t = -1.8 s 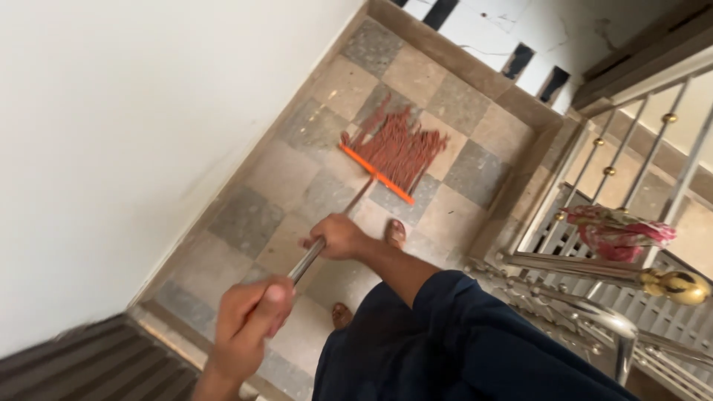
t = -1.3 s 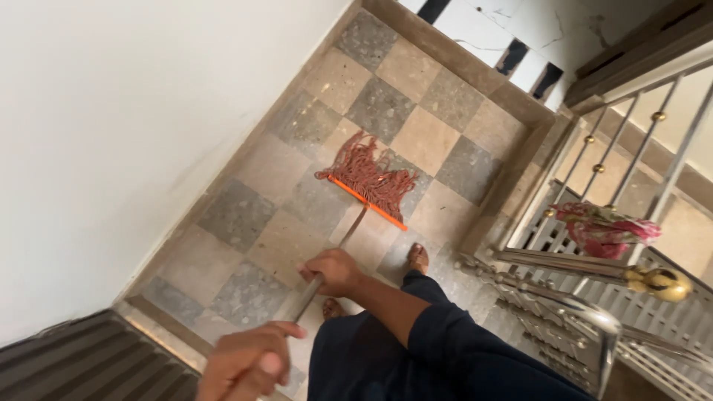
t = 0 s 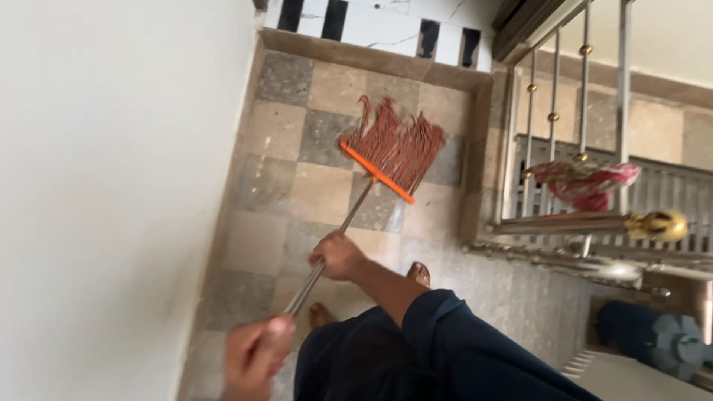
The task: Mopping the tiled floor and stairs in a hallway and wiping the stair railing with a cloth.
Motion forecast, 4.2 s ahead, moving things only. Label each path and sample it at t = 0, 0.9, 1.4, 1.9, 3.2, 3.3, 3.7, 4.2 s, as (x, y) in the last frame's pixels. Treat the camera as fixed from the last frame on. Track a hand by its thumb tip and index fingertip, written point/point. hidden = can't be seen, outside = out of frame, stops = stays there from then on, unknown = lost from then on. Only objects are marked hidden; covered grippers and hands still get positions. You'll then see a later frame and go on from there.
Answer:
orange string mop with metal handle: (375, 175) (454, 80) (461, 36) (353, 69) (424, 185) (383, 178) (200, 226) (320, 221)
left hand: (274, 325)/(280, 339) (324, 138)/(328, 166) (372, 48)/(379, 75) outside (352, 231)/(333, 246) (296, 256)/(268, 270) (44, 321)/(2, 366) (325, 291)/(287, 304)
right hand: (320, 266)/(317, 263) (372, 159)/(377, 153) (396, 106)/(403, 118) (270, 111)/(273, 115) (369, 212)/(374, 223) (336, 215)/(342, 224) (173, 254)/(189, 261) (298, 238)/(307, 252)

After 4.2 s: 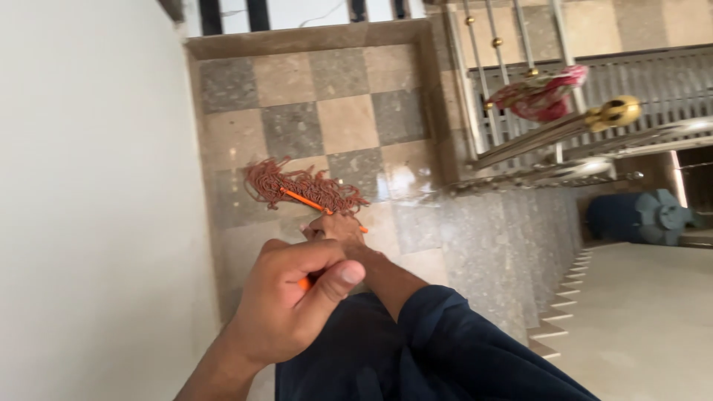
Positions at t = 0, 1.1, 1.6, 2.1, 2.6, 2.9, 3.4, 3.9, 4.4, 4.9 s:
orange string mop with metal handle: (323, 209) (272, 241) (87, 373) (125, 124) (134, 196) (157, 351) outside outside (165, 221) (209, 371)
left hand: (358, 265)/(326, 290) outside outside (293, 101)/(296, 132) (328, 160)/(338, 173) (356, 352)/(360, 356) outside outside (252, 259)/(267, 277) outside
right hand: (304, 233)/(317, 243) (266, 278)/(284, 280) (160, 300)/(180, 303) (221, 124)/(231, 133) (228, 183)/(234, 184) (247, 309)/(258, 301) outside outside (236, 203)/(238, 194) (270, 322)/(269, 315)

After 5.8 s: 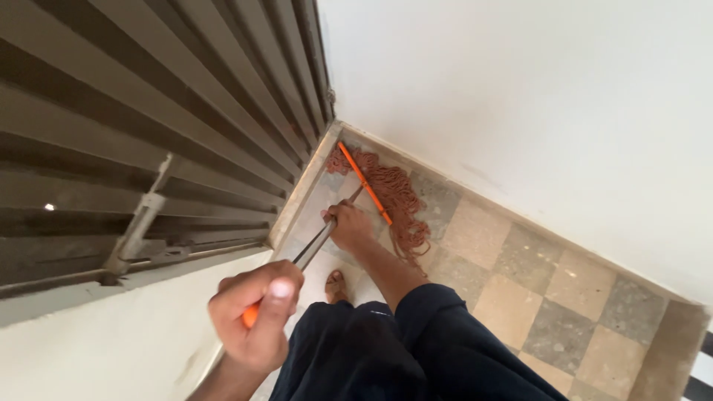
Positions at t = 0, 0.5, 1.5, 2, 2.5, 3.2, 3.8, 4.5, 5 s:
orange string mop with metal handle: (364, 185) (495, 247) (367, 113) (383, 172) (309, 339) outside (307, 242) outside outside
left hand: (282, 278)/(290, 298) (535, 362)/(524, 370) (401, 127)/(392, 148) (444, 286)/(432, 313) outside outside (433, 312)/(431, 333) outside outside
right hand: (325, 214)/(330, 216) (457, 264)/(453, 263) (371, 158)/(369, 162) (376, 208)/(381, 205) (327, 348)/(336, 342) (316, 389)/(318, 378) (356, 218)/(355, 214) (304, 376)/(315, 360) (318, 356)/(311, 349)

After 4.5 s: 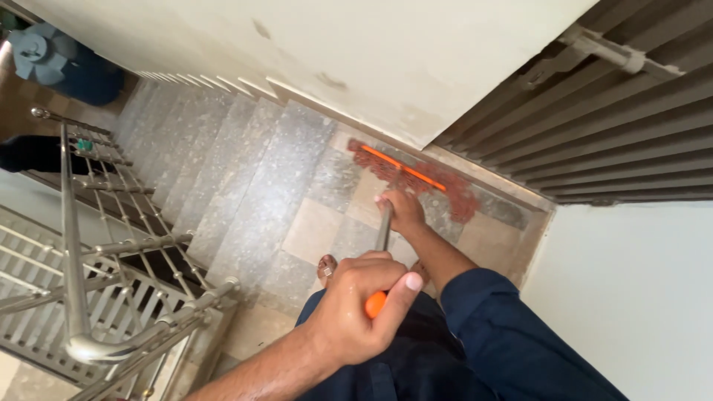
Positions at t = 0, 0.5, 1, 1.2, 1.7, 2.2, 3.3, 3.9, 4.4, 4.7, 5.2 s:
orange string mop with metal handle: (399, 168) (433, 175) (560, 219) (565, 225) (412, 220) (362, 242) (494, 251) (382, 204) (483, 276) (520, 313) (419, 229)
left hand: (420, 282)/(402, 303) (520, 332)/(475, 332) outside/(650, 397) outside (417, 388)/(381, 393) (373, 395)/(323, 395) (456, 349)/(424, 336) (181, 184)/(162, 196) (411, 319)/(386, 279) (434, 335)/(420, 314) (257, 162)/(237, 133)
right hand: (377, 199)/(386, 208) (401, 213)/(406, 205) (500, 247)/(505, 247) (506, 253)/(513, 262) (379, 238)/(387, 240) (337, 240)/(352, 250) (443, 257)/(446, 268) (307, 195)/(311, 206) (424, 264)/(425, 269) (447, 301)/(464, 300) (339, 190)/(344, 204)

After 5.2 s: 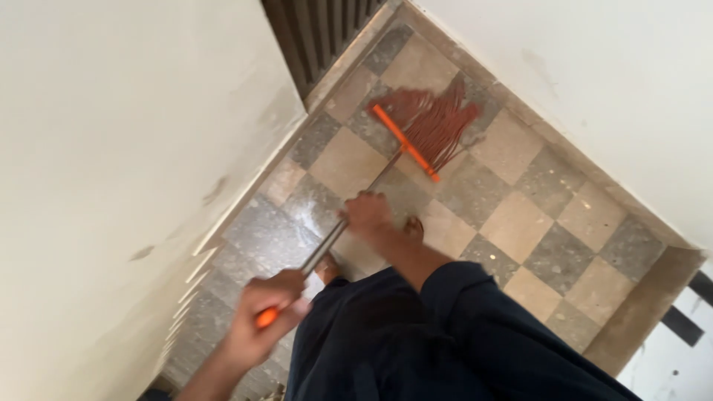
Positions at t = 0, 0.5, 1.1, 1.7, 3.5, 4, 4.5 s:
orange string mop with metal handle: (404, 145) (377, 213) (542, 226) (492, 238) (432, 330) (296, 291) (222, 321)
left hand: (307, 303)/(271, 317) (190, 369)/(157, 380) (469, 274)/(441, 276) (364, 281)/(332, 277) outside unknown
right hand: (337, 213)/(351, 211) (292, 247)/(299, 255) (456, 235)/(465, 224) (377, 223)/(384, 227) (388, 304)/(395, 309) (214, 314)/(216, 310) (218, 299)/(215, 292)

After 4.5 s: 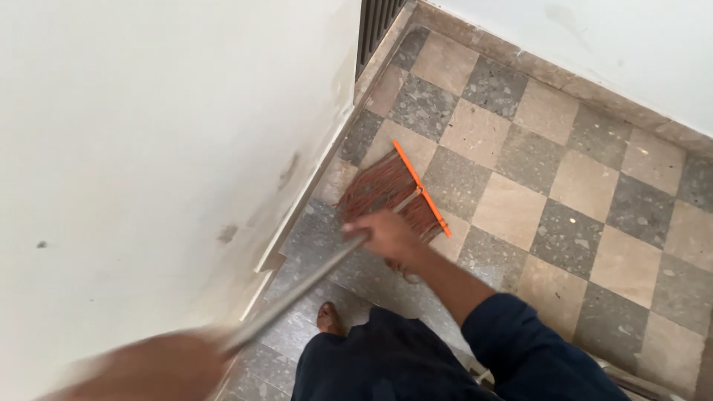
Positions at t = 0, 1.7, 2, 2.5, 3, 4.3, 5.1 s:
orange string mop with metal handle: (420, 189) (369, 178) (384, 156) (391, 171) (316, 242) (482, 242) (518, 256)
left hand: outside/(167, 398) outside (661, 316)/(664, 291) outside unknown
right hand: (353, 240)/(345, 235) (386, 205)/(384, 211) (431, 161)/(429, 171) (426, 172)/(425, 175) (369, 257)/(377, 256) (436, 259)/(442, 263) (463, 257)/(472, 264)

